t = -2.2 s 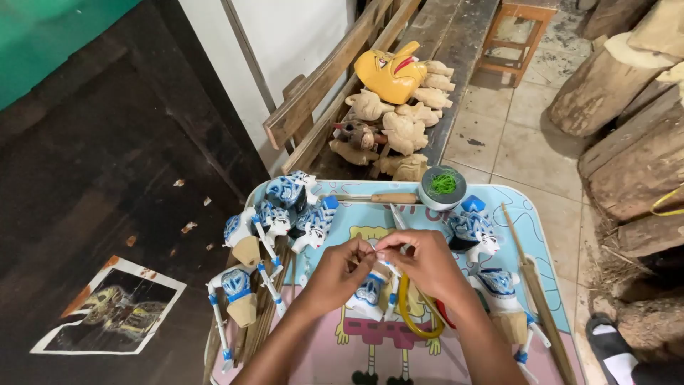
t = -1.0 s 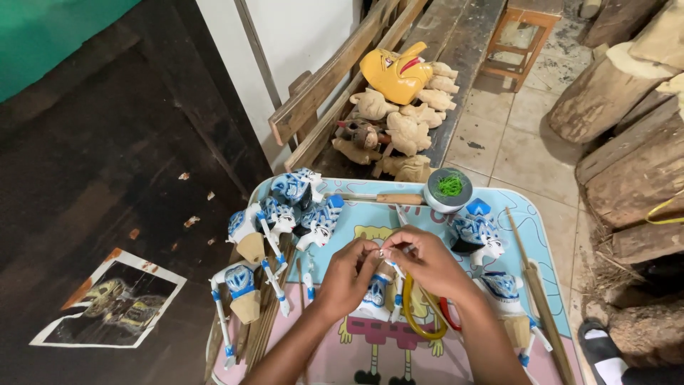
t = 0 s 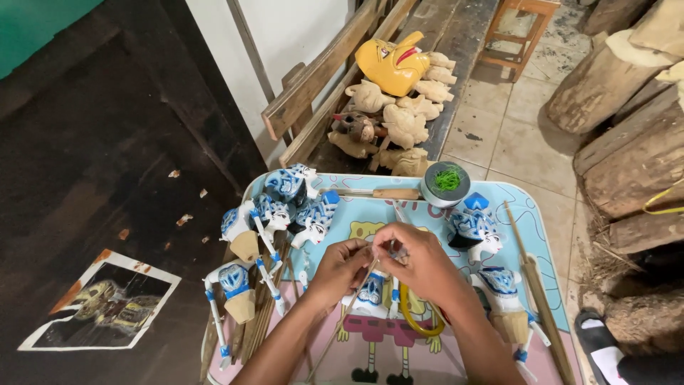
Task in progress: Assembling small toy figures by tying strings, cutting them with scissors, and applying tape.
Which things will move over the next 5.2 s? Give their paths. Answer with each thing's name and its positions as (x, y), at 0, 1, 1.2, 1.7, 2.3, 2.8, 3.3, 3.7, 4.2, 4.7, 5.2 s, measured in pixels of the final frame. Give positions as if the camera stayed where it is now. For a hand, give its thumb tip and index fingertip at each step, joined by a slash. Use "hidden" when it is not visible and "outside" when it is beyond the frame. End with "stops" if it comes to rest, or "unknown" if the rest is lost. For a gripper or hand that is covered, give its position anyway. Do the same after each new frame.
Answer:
short white string: (375, 257) (379, 246) (387, 248) (379, 252) (379, 255) stops
left hand: (373, 252)/(375, 259) (370, 249)/(375, 257) (369, 251)/(376, 257) (373, 255)/(377, 254) (372, 255)/(377, 256) (374, 260)/(379, 260) (380, 267)/(377, 258) (381, 274)/(379, 264) (383, 271)/(379, 262) (380, 273)/(378, 262) (375, 268)/(379, 263)
right hand: (380, 255)/(375, 248) (390, 239)/(381, 241) (419, 218)/(408, 221) (403, 243)/(391, 202) (384, 251)/(384, 257) (388, 260)/(391, 261) (388, 261)/(388, 265) (388, 263)/(390, 269) (390, 269)/(392, 271) (386, 267)/(384, 275) (390, 259)/(382, 260)

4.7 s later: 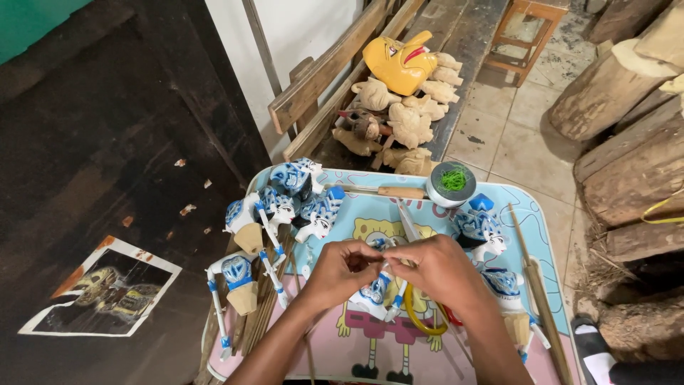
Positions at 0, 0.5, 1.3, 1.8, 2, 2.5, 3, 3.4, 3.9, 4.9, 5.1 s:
scissors with red and yellow handles: (423, 279) (423, 279) (423, 279) (423, 279) (423, 279) (423, 279) (422, 270) (421, 270) (419, 275) (405, 255) (394, 260)
short white string: (385, 258) (388, 255) (393, 246) (394, 242) (392, 241) (391, 238) (381, 247) (381, 245) (363, 228) (348, 221) (350, 218)
left hand: (384, 269)/(383, 258) (379, 265)/(383, 259) (379, 257)/(386, 244) (384, 249)/(389, 243) (386, 255)/(386, 250) (379, 260)/(378, 258) (379, 253)/(383, 248) (377, 249)/(385, 239) (364, 242)/(371, 222) (342, 234)/(341, 202) (352, 235)/(340, 198)
right hand: (391, 263)/(389, 271) (395, 256)/(387, 257) (388, 248)/(380, 247) (389, 243)/(387, 247) (387, 240)/(386, 244) (415, 222)/(403, 222) (418, 257)/(424, 251) (408, 268)/(424, 257) (410, 266)/(419, 268) (440, 259)/(397, 244) (428, 276)/(395, 255)

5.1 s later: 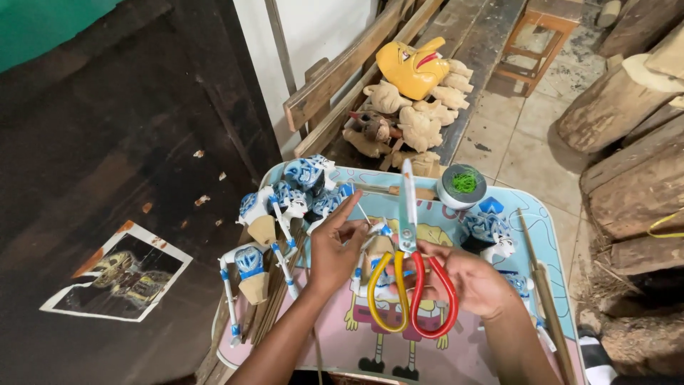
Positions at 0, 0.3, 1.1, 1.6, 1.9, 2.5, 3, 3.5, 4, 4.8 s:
scissors with red and yellow handles: (408, 252) (396, 264) (416, 268) (417, 269) (416, 269) (417, 266) (415, 266) (417, 265) (412, 270) (408, 268)
left hand: (365, 230)/(354, 193) (362, 228)/(352, 191) (363, 229)/(351, 190) (364, 233)/(356, 194) (366, 232)/(358, 193) (369, 234)/(356, 192) (368, 234)/(352, 188) (358, 226)/(346, 186) (349, 216)/(354, 217) (341, 218)/(344, 212)
right hand: (439, 272)/(406, 251) (419, 289)/(381, 267) (431, 250)/(413, 296) (429, 248)/(419, 300) (428, 247)/(403, 287) (427, 242)/(407, 287) (428, 237)/(400, 282) (420, 250)/(405, 278) (420, 255)/(396, 283) (419, 257)/(387, 280)

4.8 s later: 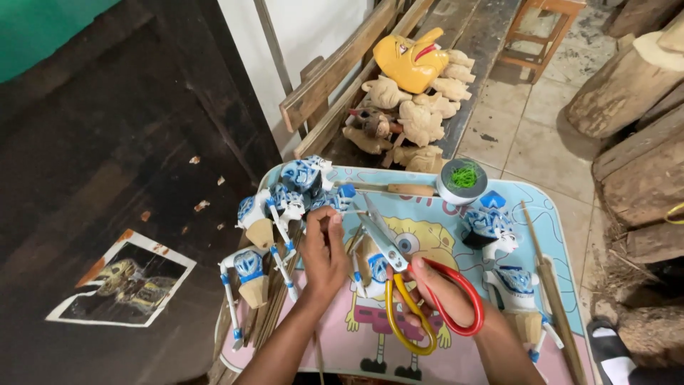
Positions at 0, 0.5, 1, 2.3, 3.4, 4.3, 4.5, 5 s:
scissors with red and yellow handles: (403, 269) (407, 263) (400, 263) (394, 269) (428, 246) (406, 234) (409, 238) (415, 245)
short white string: (352, 212) (360, 229) (365, 227) (368, 233) (362, 211) (371, 217) (353, 208) hidden
left hand: (335, 220)/(338, 214) (351, 239)/(351, 247) (361, 245)/(361, 256) (366, 247)/(361, 261) (357, 225)/(358, 231) (363, 231)/(365, 229) (352, 221)/(356, 220) (352, 223)/(354, 216)
right hand: (416, 257)/(386, 281) (411, 257)/(400, 293) (410, 253)/(406, 299) (419, 250)/(391, 277) (431, 257)/(435, 266) (414, 252)/(424, 228) (417, 258)/(422, 235) (363, 312)/(376, 251)

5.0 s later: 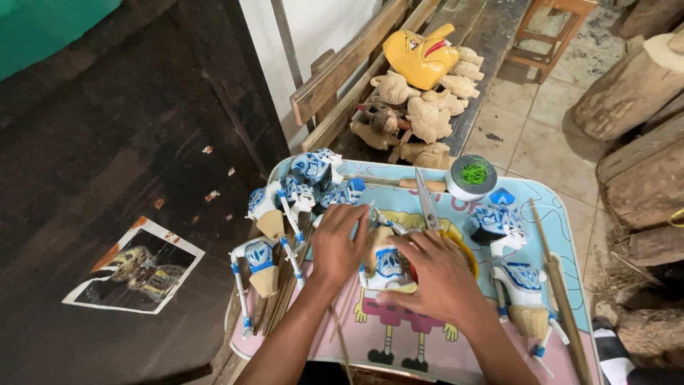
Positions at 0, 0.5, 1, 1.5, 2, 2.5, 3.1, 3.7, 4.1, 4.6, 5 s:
blue and white puppet torso with arms and rods: (387, 262) (388, 262) (389, 276) (386, 244) (401, 220) (402, 218) (396, 222) (387, 217) (381, 211) (348, 204) (347, 201)
left hand: (366, 214)/(368, 208) (382, 278)/(404, 243) (378, 286)/(398, 261) (377, 263)/(383, 231) (395, 243)/(394, 207) (393, 237)/(387, 201) (380, 221)/(381, 217) (367, 223)/(370, 215) (376, 223)/(378, 203) (340, 217)/(347, 205) (339, 213)/(346, 202)
right hand: (375, 302)/(388, 243) (406, 295)/(395, 242) (432, 293)/(408, 244) (420, 271)/(411, 246) (423, 244)/(410, 231) (420, 228)/(404, 230) (415, 232)/(400, 240) (381, 269)/(390, 261) (391, 257)/(395, 258) (386, 260)/(383, 256) (399, 257)/(396, 224)

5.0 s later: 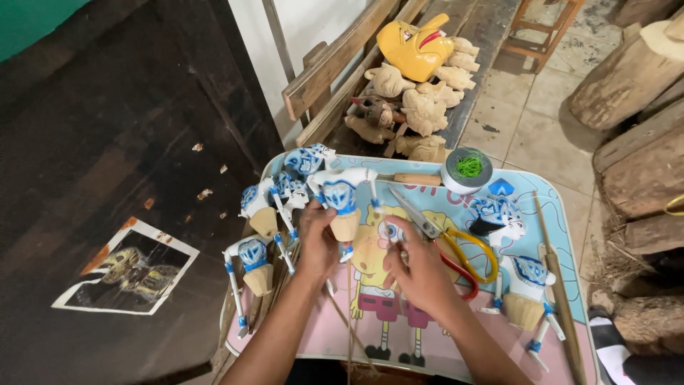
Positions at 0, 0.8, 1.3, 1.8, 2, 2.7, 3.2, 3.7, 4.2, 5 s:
blue and white puppet torso with arms and rods: (340, 197) (387, 226) (391, 239) (395, 234) (393, 237) (395, 242) (382, 249) (387, 246) (390, 245) (386, 252)
blue and white crowned puppet head: (332, 196) (332, 196) (332, 196) (332, 196) (332, 196) (339, 199) (347, 191) (354, 193) (369, 199) (366, 201)
left hand: (332, 210)/(338, 199) (382, 242)/(375, 225) (384, 258)/(384, 235) (360, 221)/(362, 204) (325, 197)/(327, 186) (348, 213)/(335, 184) (358, 206)/(347, 180) (365, 221)/(348, 195) (374, 227)/(355, 191) (378, 220)/(356, 184)
right hand: (393, 253)/(389, 220) (421, 226)/(426, 199) (403, 232)/(397, 228) (395, 238)/(398, 234) (394, 241)/(398, 241) (391, 251)/(399, 246) (377, 259)/(386, 248) (384, 260)/(391, 244) (386, 254)/(390, 232) (381, 242)/(401, 209)

